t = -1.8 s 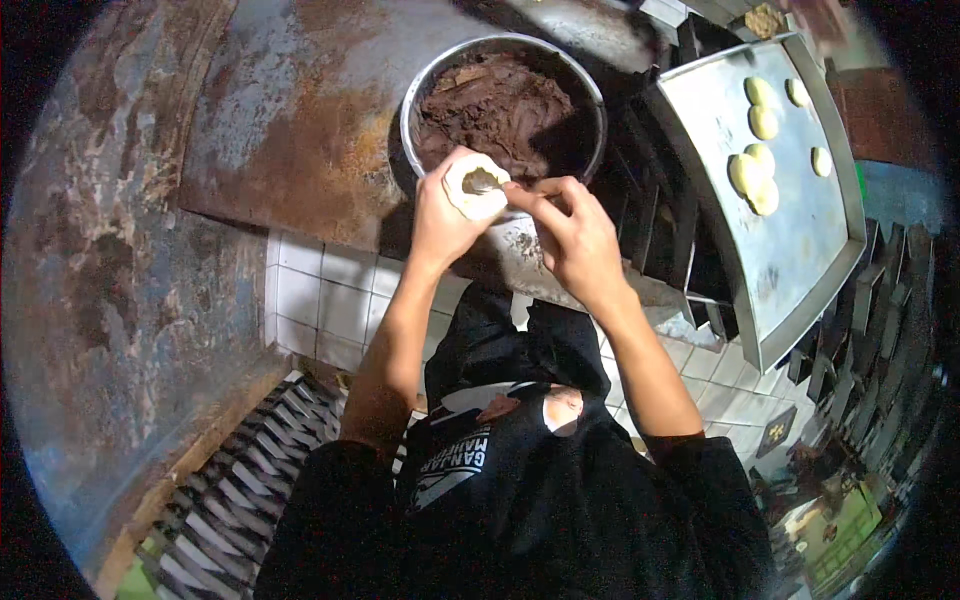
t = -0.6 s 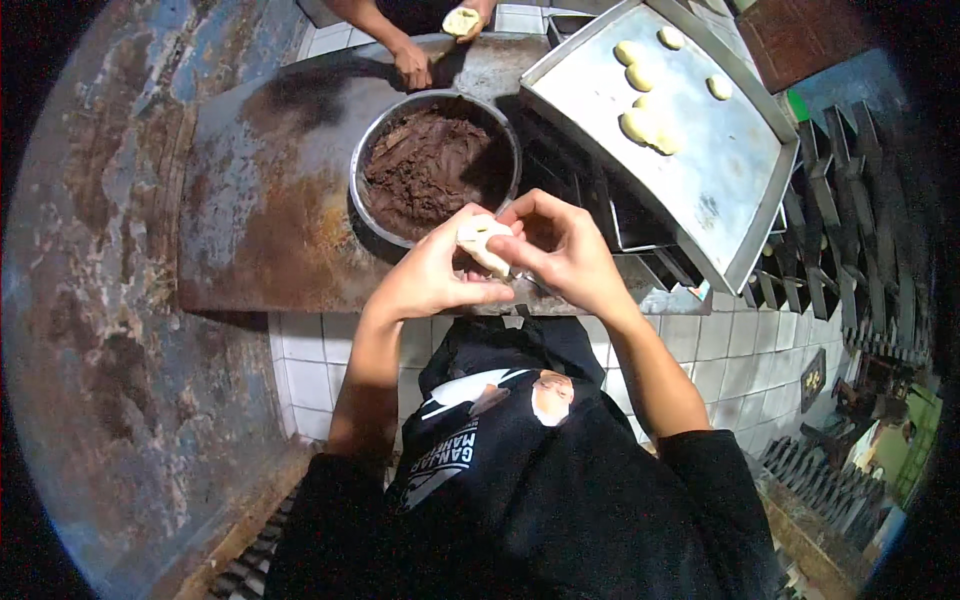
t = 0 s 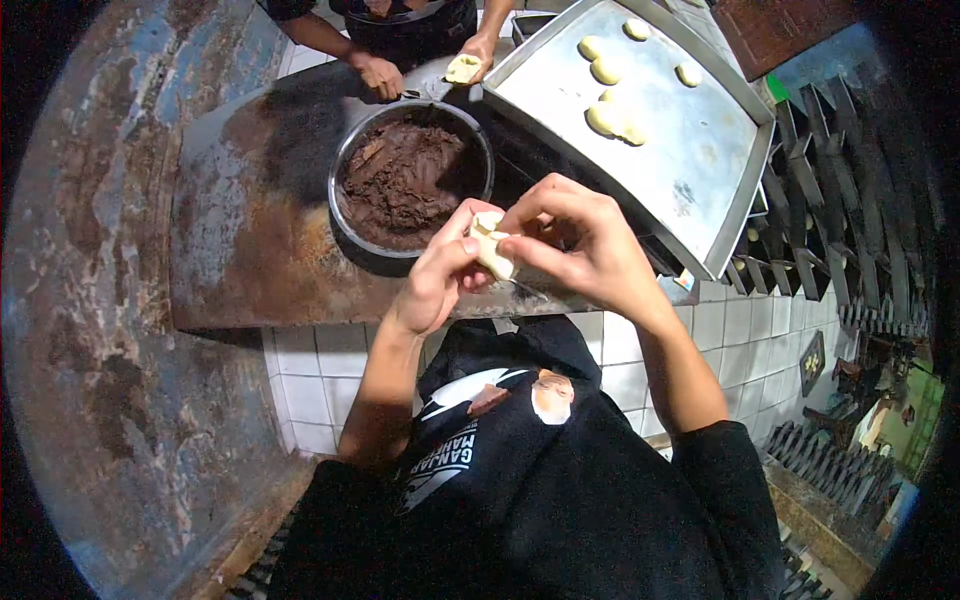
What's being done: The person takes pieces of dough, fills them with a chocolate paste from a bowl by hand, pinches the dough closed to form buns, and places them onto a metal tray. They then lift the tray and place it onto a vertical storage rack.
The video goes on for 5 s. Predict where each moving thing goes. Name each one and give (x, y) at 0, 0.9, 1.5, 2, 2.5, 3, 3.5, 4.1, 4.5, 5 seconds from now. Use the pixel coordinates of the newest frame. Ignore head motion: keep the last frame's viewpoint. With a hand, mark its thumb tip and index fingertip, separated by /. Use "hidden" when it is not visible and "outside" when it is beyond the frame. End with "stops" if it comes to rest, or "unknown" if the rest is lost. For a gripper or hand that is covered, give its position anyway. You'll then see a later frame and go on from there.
pale dough piece: (492, 244) (655, 200) (712, 211) (732, 182) (769, 192) (726, 194) (687, 197) (694, 187) stops
pale dough piece: (630, 130) (630, 130) (630, 130) (630, 130) (630, 130) (630, 130) (630, 130) (630, 130) (634, 116) (683, 153)
left hand: (481, 241)/(499, 228) (619, 193)/(609, 179) (685, 199)/(673, 179) (728, 186)/(702, 154) (778, 214)/(773, 165) (730, 209)/(725, 150) (672, 221)/(654, 145) (672, 236)/(640, 199) (631, 140)/(639, 90) (639, 90)/(648, 95)
right hand: (510, 245)/(510, 222) (645, 218)/(652, 176) (702, 238)/(710, 168) (734, 179)/(715, 176) (754, 203)/(736, 173) (744, 227)/(738, 175) (682, 218)/(672, 172) (676, 168)/(660, 132) (647, 124)/(635, 109) (701, 165)/(681, 148)

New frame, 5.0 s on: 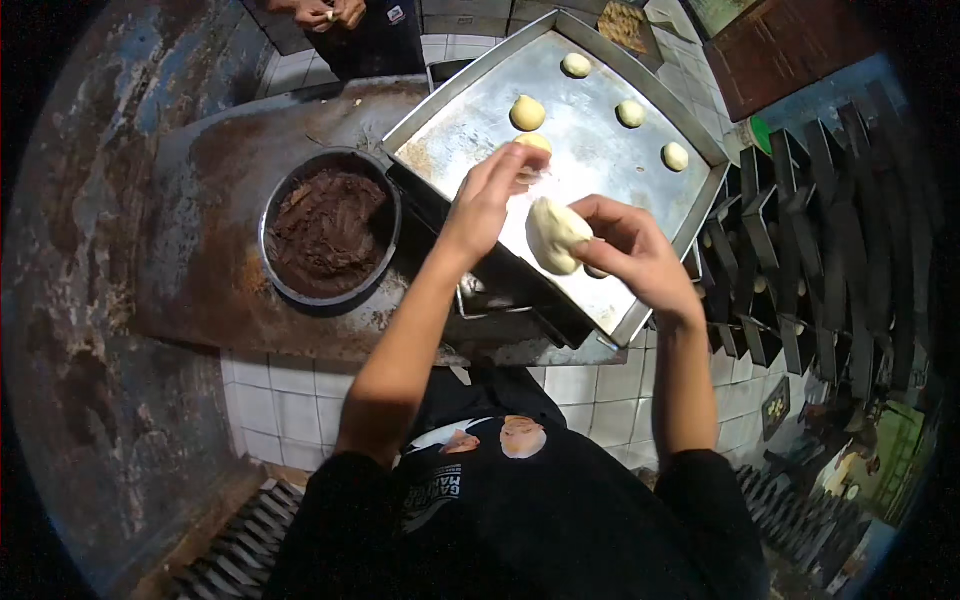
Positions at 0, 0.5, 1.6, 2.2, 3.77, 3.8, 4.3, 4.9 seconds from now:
pale dough piece: (557, 235) (355, 248) (283, 319) (285, 305) (309, 323) (312, 318) (300, 308) (350, 290)
metal spoon: hidden hidden (365, 218) (340, 249) hidden hidden hidden hidden
left hand: (521, 158)/(543, 159) (294, 206)/(359, 213) (294, 327)/(290, 311) (302, 311)/(298, 298) (316, 305)/(331, 287) (312, 303)/(329, 285) (299, 304)/(311, 287) (381, 302)/(369, 248)
right hand: (573, 251)/(556, 228) (363, 210)/(371, 214) (377, 229)/(373, 216) (354, 253)/(349, 249) (295, 349)/(287, 277) (296, 344)/(289, 278) (285, 349)/(276, 259) (365, 304)/(379, 264)

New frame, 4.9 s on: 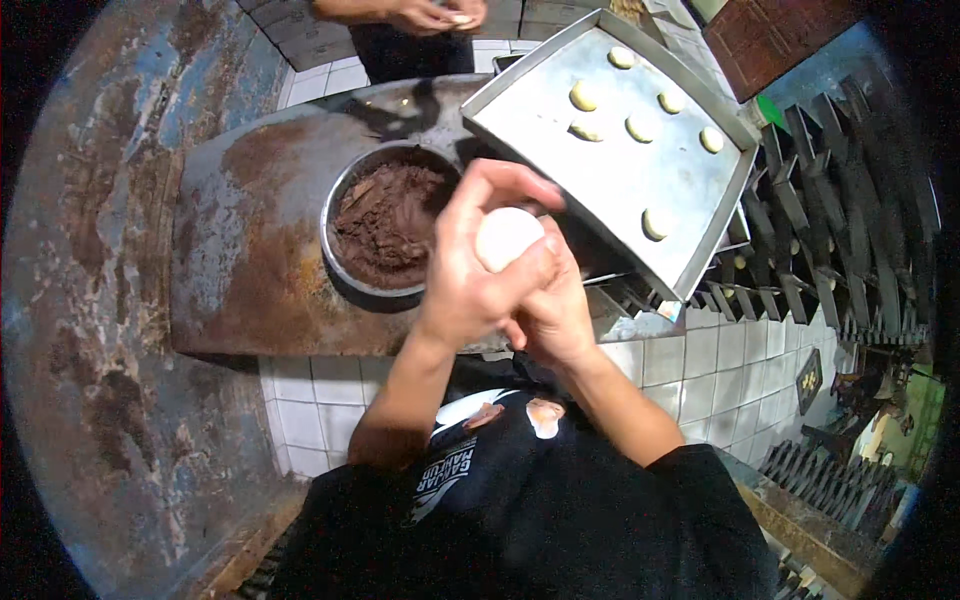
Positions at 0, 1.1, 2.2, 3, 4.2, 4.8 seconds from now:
pale dough piece: (509, 240) (702, 178) (683, 177) stops
pale dough piece: (585, 130) (585, 130) (593, 129) (434, 241) (346, 323) (326, 290)
metal spoon: hidden hidden hidden hidden (431, 219) (412, 241)
left hand: (552, 244)/(532, 197) (687, 216)/(678, 147) (537, 158)/(539, 145) (372, 193)/(418, 204) (357, 335)/(346, 300) (350, 318)/(338, 296)
right hand: (512, 258)/(515, 223) (704, 193)/(697, 168) (594, 132)/(591, 128) (416, 176)/(411, 220) (444, 224)/(439, 216) (427, 240)/(424, 239)

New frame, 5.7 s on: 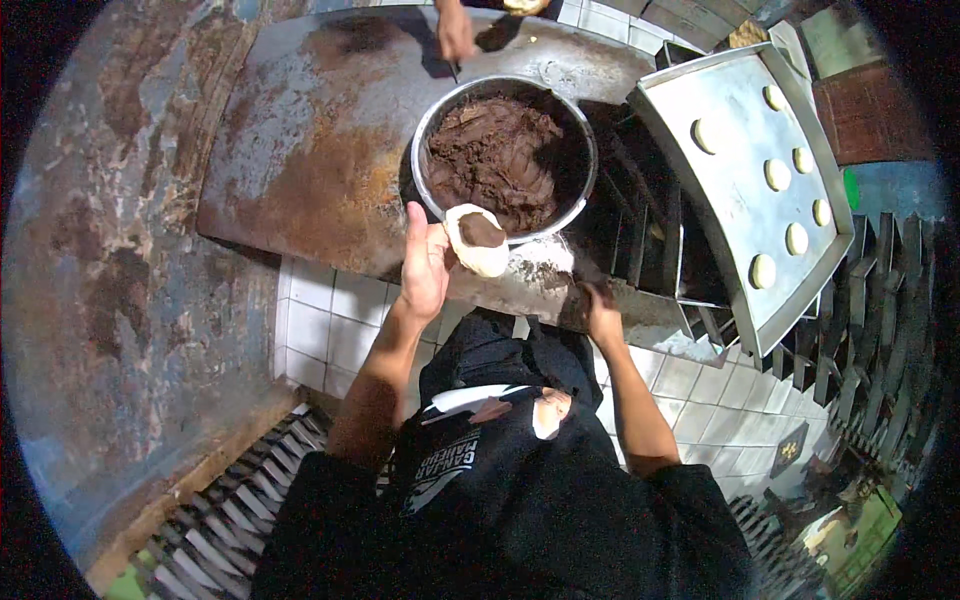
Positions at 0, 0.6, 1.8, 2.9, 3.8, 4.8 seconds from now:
pale dough piece: (477, 240) (523, 255) (511, 229) (517, 257) (676, 270) (695, 214)
metal spoon: (574, 282) hidden (581, 303) stops
left hand: (398, 211)/(480, 224) (461, 214)/(516, 292) (485, 247)/(505, 222) (536, 292)/(547, 252) (826, 351)/(831, 312) (784, 246)/(769, 191)
right hand: (575, 306)/(583, 279) (530, 301)/(518, 242) (517, 263)/(513, 219) (553, 307)/(558, 223) (767, 314)/(772, 251) (782, 262)/(785, 211)

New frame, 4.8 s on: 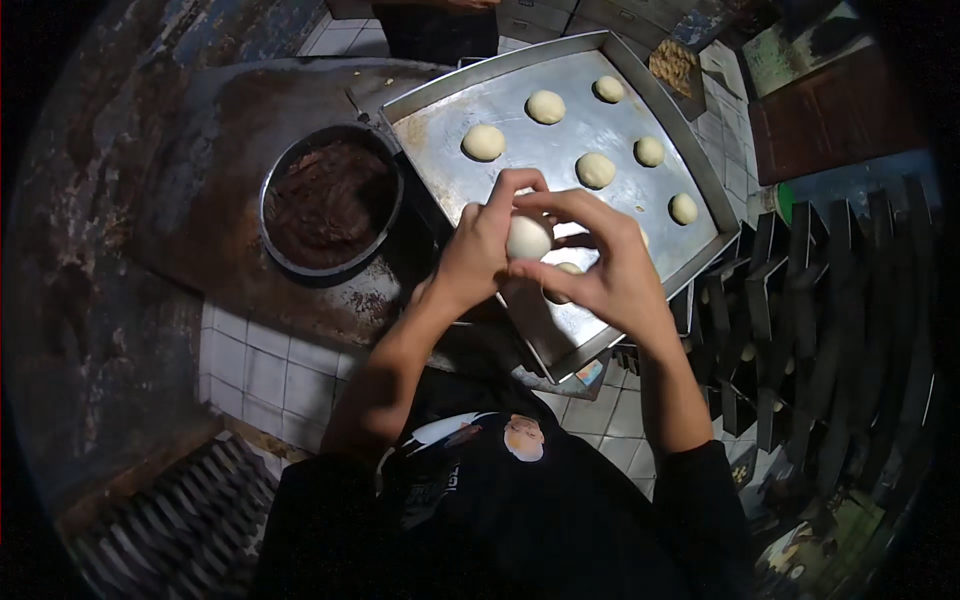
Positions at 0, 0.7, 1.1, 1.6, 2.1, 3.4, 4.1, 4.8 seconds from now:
pale dough piece: (526, 238) (532, 207) (529, 207) (529, 207) (529, 207) hidden hidden hidden
pale dough piece: hidden hidden hidden hidden (577, 256) (577, 256) (597, 314) (337, 186)
metal baking tray: (567, 192) (567, 192) (572, 190) (589, 205) (902, 201) hidden hidden hidden
left hand: (563, 254)/(537, 189) (415, 221)/(366, 176) (396, 117)/(379, 103) (366, 148)/(402, 113) unknown
right hand: (523, 271)/(529, 205) (511, 176)/(530, 155) (601, 257)/(645, 217) (623, 409)/(651, 377) unknown

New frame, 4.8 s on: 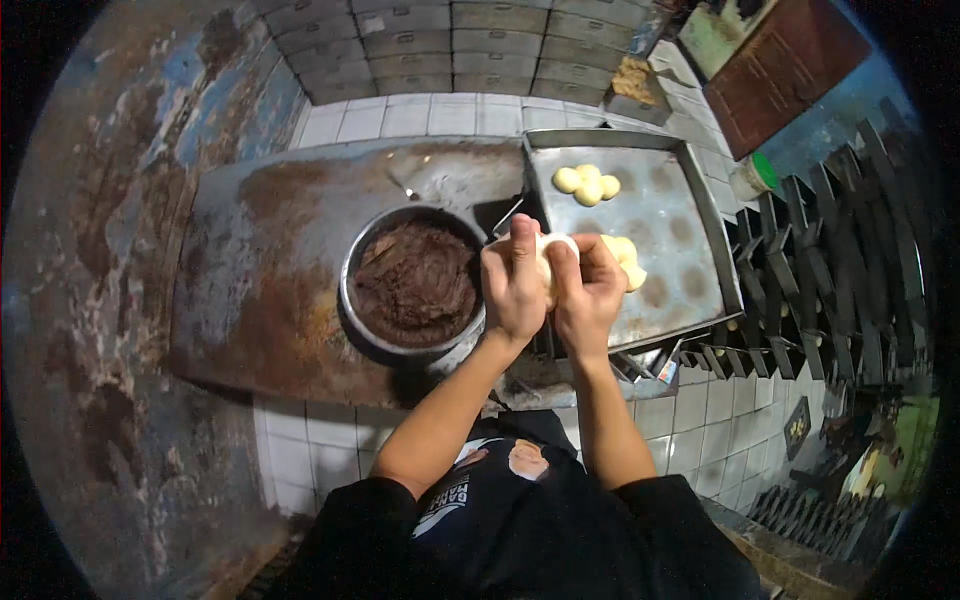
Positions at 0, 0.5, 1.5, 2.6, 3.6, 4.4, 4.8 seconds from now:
pale dough piece: (554, 262) (458, 362) (367, 367) (444, 354) (515, 327) (687, 301) (750, 313)
metal spoon: hidden (486, 329) (453, 285) hidden (535, 395) hidden hidden
left hand: (511, 221)/(542, 245) (475, 379)/(476, 354) (381, 366)/(374, 361) (458, 377)/(463, 357) (505, 338)/(514, 315) (709, 298)/(697, 272) (770, 317)/(765, 267)
right hand: (553, 249)/(551, 246) (482, 326)/(483, 335) (464, 289)/(454, 278) (453, 396)/(445, 324) (528, 346)/(522, 317) (687, 310)/(674, 282) (730, 312)/(718, 291)

